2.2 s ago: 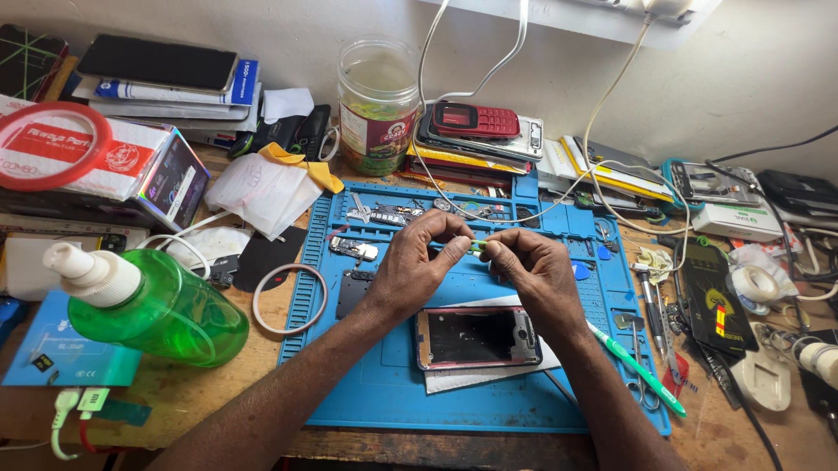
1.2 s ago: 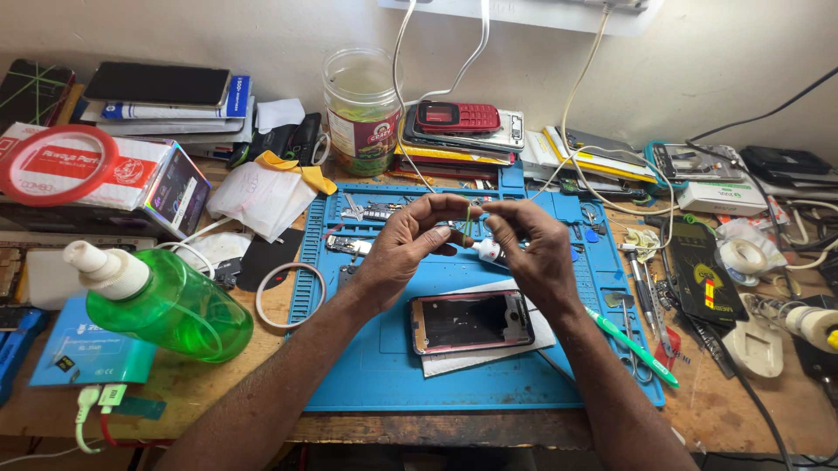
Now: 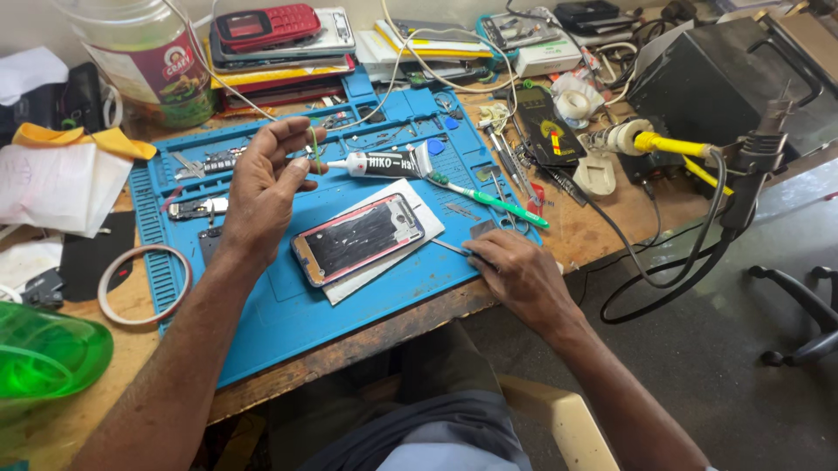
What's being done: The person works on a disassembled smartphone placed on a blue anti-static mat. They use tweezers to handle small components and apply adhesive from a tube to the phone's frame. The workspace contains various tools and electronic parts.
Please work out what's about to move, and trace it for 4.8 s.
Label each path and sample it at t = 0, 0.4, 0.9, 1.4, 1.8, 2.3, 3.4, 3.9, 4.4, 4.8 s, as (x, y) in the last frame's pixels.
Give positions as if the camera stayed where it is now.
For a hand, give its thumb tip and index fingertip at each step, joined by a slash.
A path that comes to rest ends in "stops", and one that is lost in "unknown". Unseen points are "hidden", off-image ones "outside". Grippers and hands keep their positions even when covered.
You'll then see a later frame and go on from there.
thin green adhesive tape strip: (314, 147) (322, 153) (324, 149) (326, 144) (318, 134) (314, 144) (334, 150) (338, 152) (344, 164) (346, 175)
small steel scissors: (505, 204) (505, 204) (505, 204) (505, 204) (510, 155) (504, 153) (441, 275) (465, 259) (423, 214) (383, 213)
left hand: (305, 161)/(306, 125) (311, 164)/(314, 126) (325, 178)/(323, 121) (305, 176)/(306, 115) (303, 169)/(298, 108) (317, 160)/(319, 122) (317, 177)/(323, 122) (340, 178)/(331, 138) (342, 175)/(339, 156) (349, 181)/(338, 153)
right hand: (474, 265)/(469, 248) (555, 211)/(545, 193) (504, 190)/(510, 181) (495, 193)/(498, 171) (510, 150)/(513, 110) (503, 156)/(505, 115) (496, 288)/(450, 265) (472, 275)/(449, 230) (419, 247)/(411, 186) (393, 246)/(382, 220)

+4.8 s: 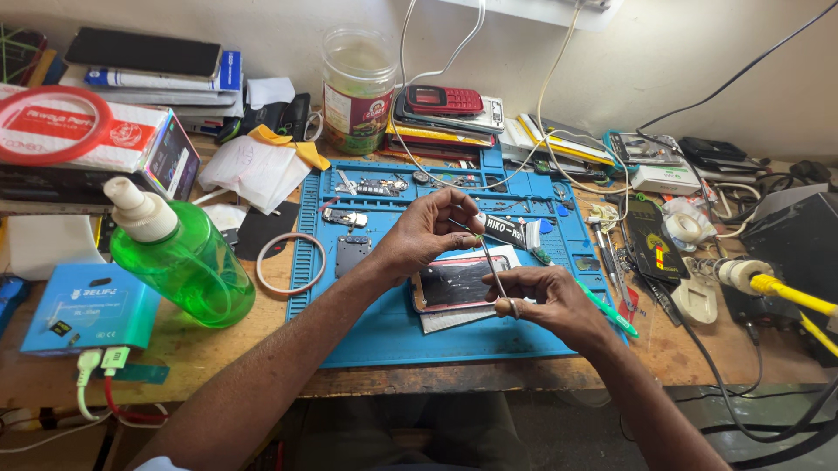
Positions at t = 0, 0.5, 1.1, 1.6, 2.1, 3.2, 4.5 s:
small steel scissors: (498, 279) (508, 284) (504, 233) (529, 233) (514, 266) (491, 272) (485, 276)
left hand: (478, 242)/(476, 217) (475, 239)/(474, 213) (468, 214)/(463, 202) (482, 242)/(487, 231) (476, 224)/(480, 229) (478, 237)/(490, 228) (480, 224)/(491, 247)
right hand: (497, 310)/(488, 283) (506, 311)/(493, 285) (476, 246)/(490, 236) (505, 247)/(515, 233) (492, 281)/(502, 251) (478, 304)/(474, 271) (472, 310)/(468, 275)

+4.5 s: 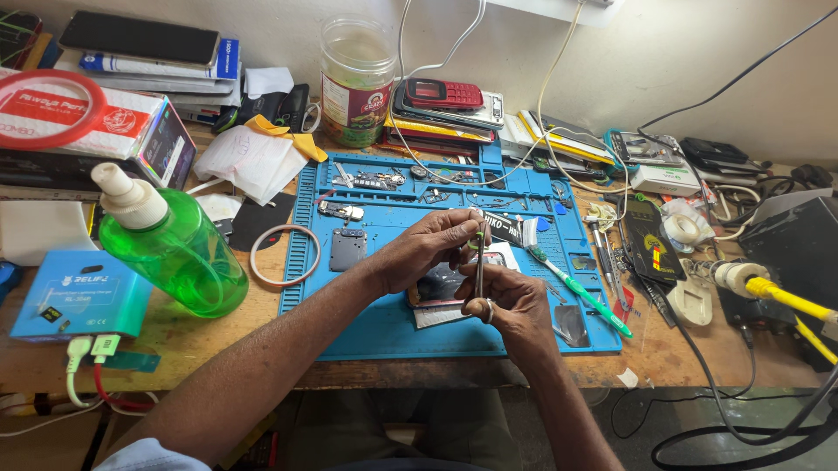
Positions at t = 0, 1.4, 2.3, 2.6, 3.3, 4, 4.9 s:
thin green adhesive tape strip: (477, 239) (489, 251) (495, 254) (485, 245) (481, 240) hidden (479, 257)
small steel scissors: (481, 273) (496, 283) (507, 296) (552, 335) hidden hidden hidden
left hand: (476, 221)/(487, 244) (485, 251)/(487, 256) (488, 257)/(486, 254) (483, 236)/(481, 249) (477, 230)/(484, 245) (486, 259)/(483, 256) (480, 248)/(488, 251)
right hand: (466, 307)/(463, 272) (503, 315)/(475, 277) (514, 334)/(482, 297) (521, 340)/(532, 288) (548, 262)/(547, 247) (543, 259)/(542, 246) (547, 280)/(545, 277)

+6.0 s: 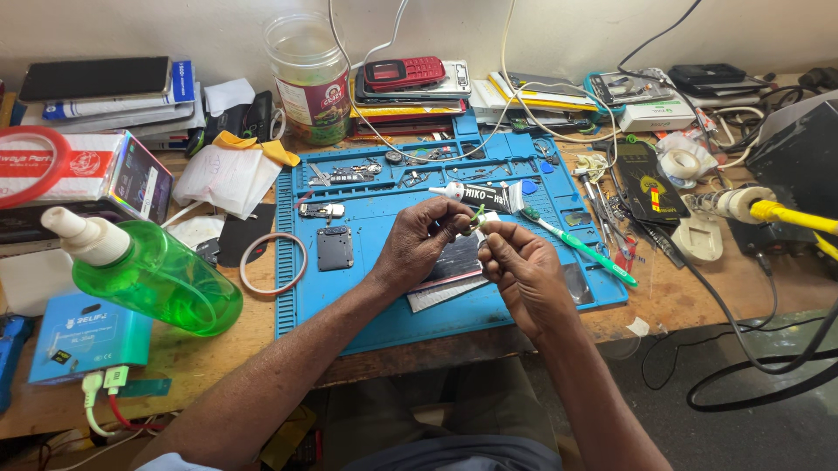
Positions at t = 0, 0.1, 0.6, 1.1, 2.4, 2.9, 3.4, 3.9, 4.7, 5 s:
thin green adhesive tape strip: (477, 218) (477, 225) (483, 228) (479, 230) (480, 228) (482, 230) (481, 233) (469, 225) (481, 236) (479, 242)
left hand: (466, 224)/(474, 221) (466, 219)/(471, 222) (471, 228)/(473, 230) (474, 228)/(473, 229) (470, 229)/(472, 228) (473, 231)/(474, 229) (473, 233)/(474, 238) (475, 238)/(470, 208) (473, 236)/(484, 228) (473, 239)/(476, 233)
right hand: (493, 239)/(484, 230) (498, 243)/(498, 229) (506, 236)/(507, 217) (488, 237)/(491, 221) (501, 255)/(505, 238) (495, 251)/(504, 237) (491, 251)/(496, 242) stops

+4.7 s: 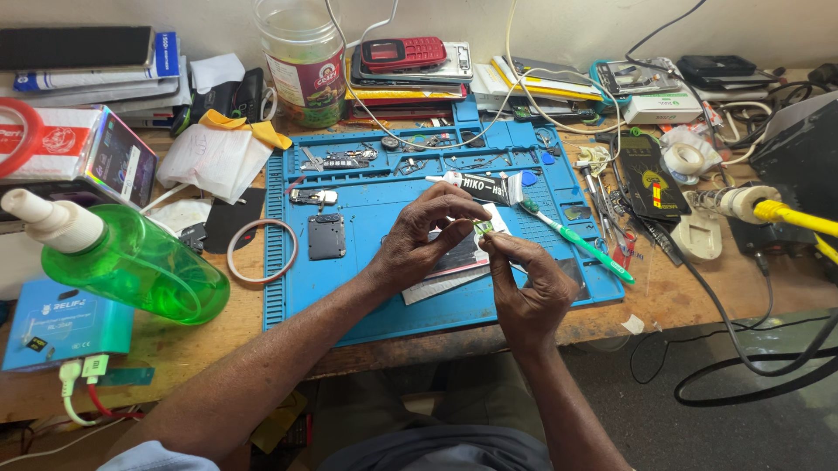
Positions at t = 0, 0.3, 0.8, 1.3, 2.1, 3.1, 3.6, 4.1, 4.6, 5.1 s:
thin green adhesive tape strip: (482, 229) (480, 235) (470, 240) (479, 249) (446, 185) (459, 198) (467, 199) (471, 254) (474, 309) (493, 263)
left hand: (474, 228)/(485, 220) (474, 232)/(477, 226) (473, 231)/(479, 232) (474, 239)/(480, 237) (441, 180)/(444, 178) (440, 180)/(443, 182) (465, 207)/(465, 200) (462, 231)/(458, 225) (474, 305)/(470, 301) (481, 267)/(481, 261)
right hand: (490, 247)/(494, 238) (490, 251)/(495, 240) (491, 248)/(498, 236) (491, 248)/(493, 239) (659, 243)/(644, 247) (475, 197)/(474, 190) (480, 202)/(477, 196) (550, 252)/(548, 239) (482, 313)/(480, 303) (504, 266)/(503, 254)

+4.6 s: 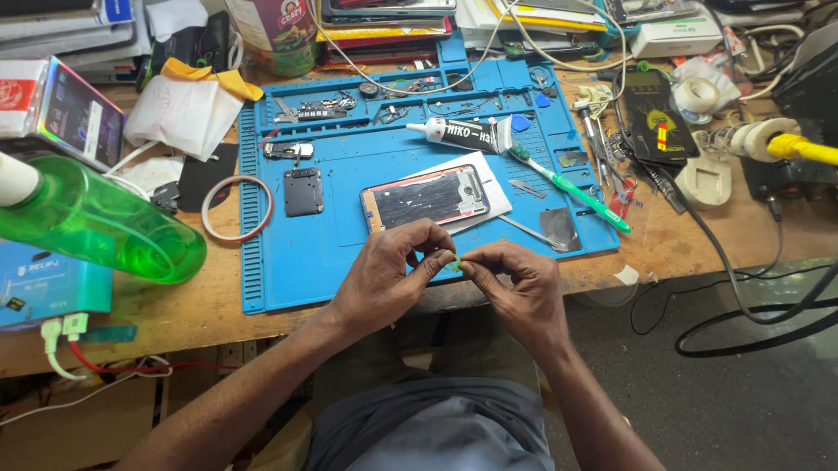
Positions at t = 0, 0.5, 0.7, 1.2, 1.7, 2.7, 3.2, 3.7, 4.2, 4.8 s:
thin green adhesive tape strip: (456, 263) (477, 215) (479, 206) (480, 200) (480, 197) (475, 203) (439, 245) (422, 264) (417, 259) (408, 275)
small scalpel blade: (526, 188) (526, 188) (526, 188) (526, 188) (526, 188) (526, 188) (503, 196) hidden hidden (453, 242)
left hand: (454, 259)/(451, 255) (465, 219)/(465, 213) (467, 212)/(472, 204) (454, 213)/(467, 204) (457, 213)/(466, 200) (463, 207)/(463, 204) (433, 247)/(427, 242) (408, 277)/(408, 273) (391, 282)/(406, 256) (398, 275)/(396, 269)
right hand: (465, 267)/(463, 257) (489, 218)/(489, 206) (492, 210)/(489, 198) (507, 208)/(493, 188) (512, 217)/(491, 192) (523, 199)/(519, 181) (517, 196)/(515, 187) (531, 178)/(528, 178) (495, 206)/(489, 203) (463, 247)/(453, 234)

